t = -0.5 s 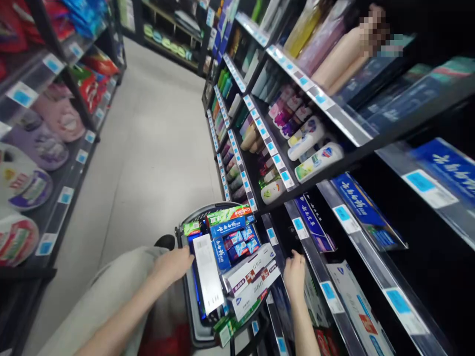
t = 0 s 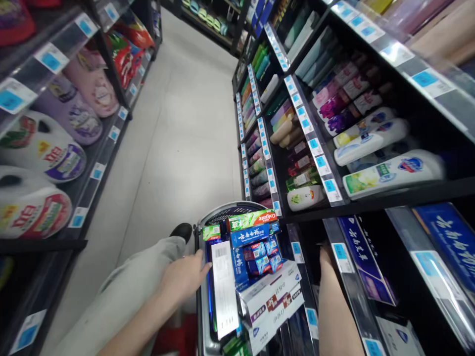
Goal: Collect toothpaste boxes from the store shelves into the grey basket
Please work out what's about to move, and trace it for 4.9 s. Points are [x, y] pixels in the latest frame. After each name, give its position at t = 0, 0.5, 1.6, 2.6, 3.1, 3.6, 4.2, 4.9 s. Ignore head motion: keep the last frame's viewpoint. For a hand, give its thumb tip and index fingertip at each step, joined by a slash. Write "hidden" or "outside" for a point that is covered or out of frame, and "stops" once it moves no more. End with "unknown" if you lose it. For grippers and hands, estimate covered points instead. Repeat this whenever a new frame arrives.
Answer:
white and purple toothpaste box: hidden [321, 249] outside outside outside outside outside [247, 278]
left hand: [207, 264]/[201, 264] [211, 261]/[206, 262] [212, 343]/[237, 300] outside/[227, 311] [209, 336]/[237, 280] [201, 353]/[235, 292] [212, 348]/[236, 303] unknown

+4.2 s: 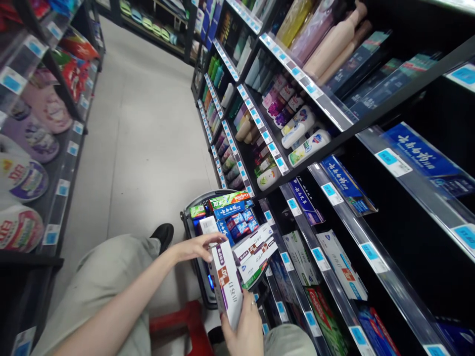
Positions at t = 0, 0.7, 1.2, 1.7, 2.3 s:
white and purple toothpaste box: [228, 282] [230, 230] [230, 212] [224, 218] [225, 218]
right hand: [229, 313]/[241, 288] [227, 248]/[238, 242] [227, 227]/[237, 221] [223, 235]/[233, 229] [227, 235]/[236, 227]

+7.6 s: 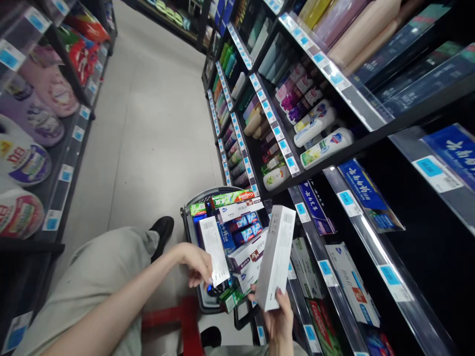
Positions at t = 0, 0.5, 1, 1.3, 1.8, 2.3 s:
white toothpaste box with barcode: [275, 257] [230, 280] [224, 312] [227, 313] [246, 298] [259, 297]
left hand: [212, 286]/[205, 289] [228, 260]/[244, 282] [228, 287]/[234, 300] [221, 294]/[240, 294] [216, 275]/[239, 276] [227, 336]/[250, 288]
right hand: [277, 290]/[271, 270] [231, 319]/[224, 294] [275, 315]/[277, 276] [277, 315]/[279, 277] [288, 314]/[291, 284] [288, 302]/[288, 288]

